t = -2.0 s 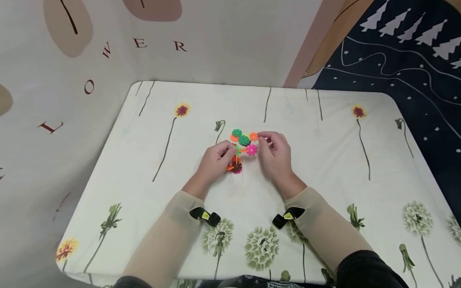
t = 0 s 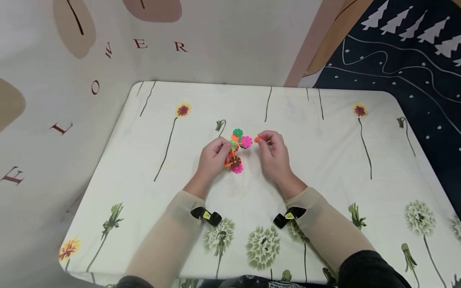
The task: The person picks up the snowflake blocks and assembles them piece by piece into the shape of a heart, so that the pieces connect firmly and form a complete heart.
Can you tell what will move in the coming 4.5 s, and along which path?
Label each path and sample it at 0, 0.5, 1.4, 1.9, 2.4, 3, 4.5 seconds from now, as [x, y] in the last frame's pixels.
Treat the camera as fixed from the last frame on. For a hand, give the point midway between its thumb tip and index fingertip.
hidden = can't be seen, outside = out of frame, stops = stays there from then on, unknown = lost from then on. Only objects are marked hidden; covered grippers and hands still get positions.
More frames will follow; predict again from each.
multicolored snowflake block chain: [233, 154] [235, 152] [232, 161] [231, 161] [230, 163] [228, 165] [225, 171]
orange snowflake block: [257, 139] [255, 141] [254, 144] [250, 146] [246, 151] [244, 152] [239, 156]
right hand: [253, 138] [250, 139] [247, 143] [245, 148] [241, 154] [241, 157] [235, 157]

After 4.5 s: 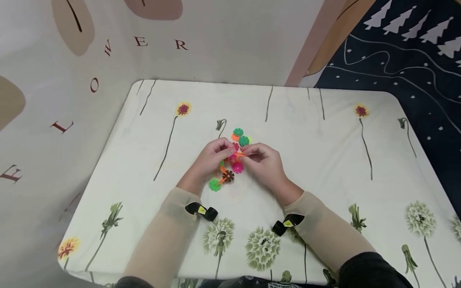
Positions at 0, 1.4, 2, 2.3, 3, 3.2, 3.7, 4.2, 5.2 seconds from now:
orange snowflake block: [239, 155] [238, 152] [239, 152] [238, 153] [235, 152] [236, 150] [238, 152] [229, 147] [228, 155]
pink snowflake block: [238, 167] [246, 149] [245, 151] [245, 152] [241, 150] [242, 149] [244, 149] [234, 140] [234, 148]
left hand: [228, 151] [224, 147] [226, 149] [226, 150] [227, 148] [229, 147] [231, 148] [221, 141] [224, 148]
right hand: [235, 157] [242, 146] [241, 148] [241, 148] [237, 149] [238, 149] [242, 150] [232, 159] [237, 154]

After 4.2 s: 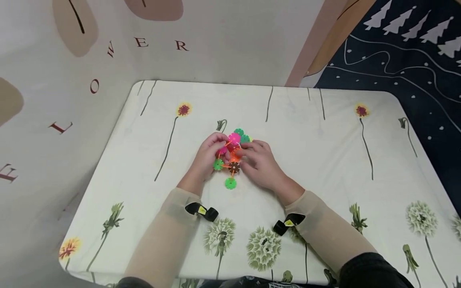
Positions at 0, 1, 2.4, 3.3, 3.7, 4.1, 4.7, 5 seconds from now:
multicolored snowflake block chain: [224, 166] [223, 174] [221, 178] [219, 179] [222, 178] stops
pink snowflake block: [234, 140] [234, 148] [237, 154] [235, 159] [236, 154] [236, 150] stops
orange snowflake block: hidden [243, 155] [243, 150] [241, 156] [243, 150] [242, 146] [241, 144] [241, 143]
left hand: [221, 141] [224, 148] [227, 152] [228, 154] [229, 151] [227, 147] stops
right hand: [232, 158] [237, 153] [238, 151] [237, 157] [241, 147] [233, 157] [235, 153] [239, 147]

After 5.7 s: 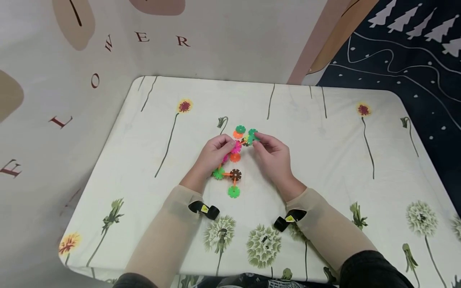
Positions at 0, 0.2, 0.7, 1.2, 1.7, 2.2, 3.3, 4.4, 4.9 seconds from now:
right hand: [248, 139] [248, 138] [247, 139] [246, 139] [245, 141] [244, 142] [243, 144] [249, 140] [239, 153]

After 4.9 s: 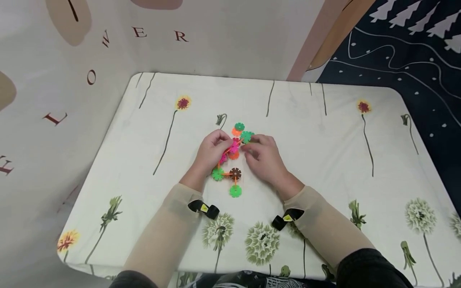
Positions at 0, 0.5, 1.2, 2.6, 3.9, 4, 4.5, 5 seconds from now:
pink snowflake block: [234, 147] [232, 153] stops
mint green snowflake block: [246, 137] [244, 143] [245, 143] [245, 145] [243, 146] [243, 146] [242, 142] [241, 142]
dark green snowflake block: [251, 134] [250, 148] [256, 140] [250, 141] [247, 142] [248, 139] stops
yellow snowflake block: hidden hidden [250, 149] [250, 159] [250, 159] [250, 159] [250, 157] [251, 153]
right hand: [238, 151] [239, 150] [248, 138] [244, 138] [240, 140] [242, 137] [241, 155] [241, 154]

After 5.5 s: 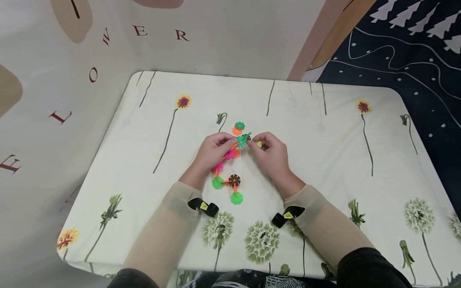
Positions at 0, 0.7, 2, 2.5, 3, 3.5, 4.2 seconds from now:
yellow snowflake block: [259, 144] [258, 132] [254, 134] [252, 139] [258, 134] stops
right hand: [245, 142] [252, 131] stops

